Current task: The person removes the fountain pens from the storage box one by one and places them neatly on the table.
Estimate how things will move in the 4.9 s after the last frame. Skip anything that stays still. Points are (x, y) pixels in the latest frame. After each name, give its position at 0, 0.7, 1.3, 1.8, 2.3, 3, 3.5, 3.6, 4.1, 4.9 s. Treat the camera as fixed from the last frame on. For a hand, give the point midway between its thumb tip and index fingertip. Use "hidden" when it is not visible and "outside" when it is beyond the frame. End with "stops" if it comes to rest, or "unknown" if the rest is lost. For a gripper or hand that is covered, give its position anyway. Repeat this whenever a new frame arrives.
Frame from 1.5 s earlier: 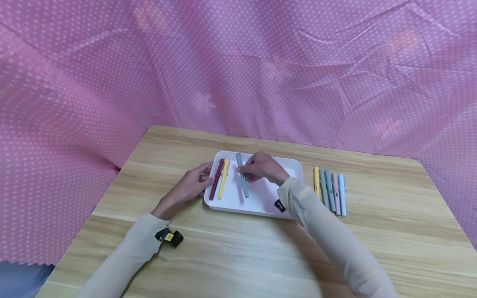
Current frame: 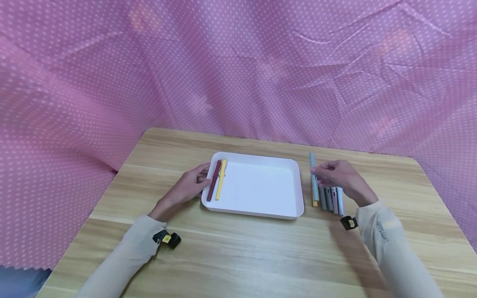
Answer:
gray-green fountain pen: (314, 176) (343, 190) (346, 194) stops
right hand: (308, 171) (337, 185) (339, 190) (340, 192) (340, 193) (343, 189) (331, 172) (326, 169) (293, 157) (242, 162)

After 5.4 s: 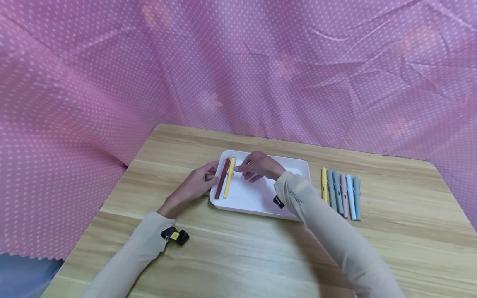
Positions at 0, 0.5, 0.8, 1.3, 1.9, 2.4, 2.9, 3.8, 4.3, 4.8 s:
yellow fountain pen: (229, 178) (229, 178) (229, 177) (236, 179) (238, 178) (244, 173) (263, 165) (329, 174) (360, 182) (370, 195)
right hand: (235, 171) (229, 175) (229, 175) (234, 176) (234, 176) (239, 171) (255, 163) (320, 168) (351, 179) (361, 192)

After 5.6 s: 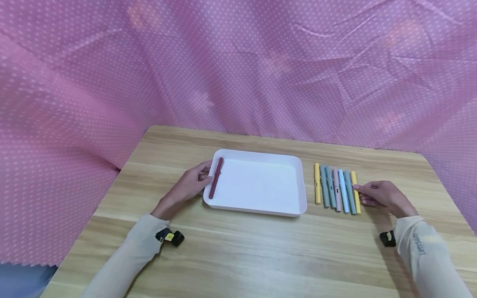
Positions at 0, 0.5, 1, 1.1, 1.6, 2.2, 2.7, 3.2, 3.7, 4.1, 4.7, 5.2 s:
right hand: (351, 191) (357, 190) (366, 176) (360, 172) (316, 160) (273, 157) (250, 167) (232, 172) (222, 172) (217, 174) (215, 176) (220, 178)

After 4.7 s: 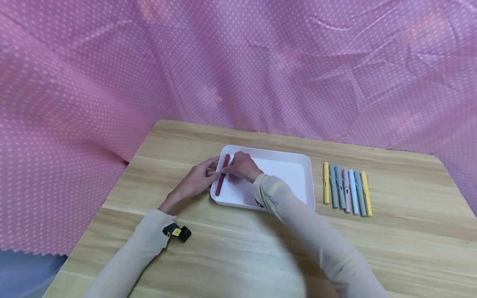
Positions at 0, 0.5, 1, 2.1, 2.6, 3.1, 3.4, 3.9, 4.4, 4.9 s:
dark red fountain pen: (222, 175) (228, 176) (233, 177) (237, 172) (251, 160) (279, 157) (299, 158) (336, 163) (371, 175) (380, 187)
right hand: (222, 173) (227, 175) (229, 175) (233, 172) (246, 160) (274, 155) (294, 156) (331, 161) (366, 173) (373, 187)

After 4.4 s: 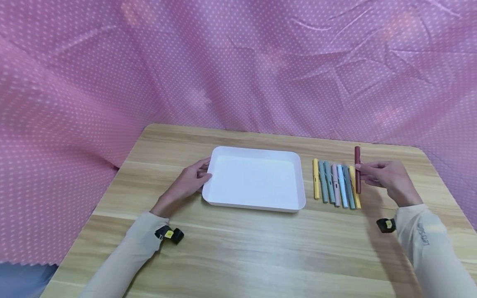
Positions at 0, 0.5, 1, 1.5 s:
dark red fountain pen: (358, 170) (367, 180) (363, 187) (362, 188)
right hand: (352, 167) (360, 181) (359, 188) (357, 188)

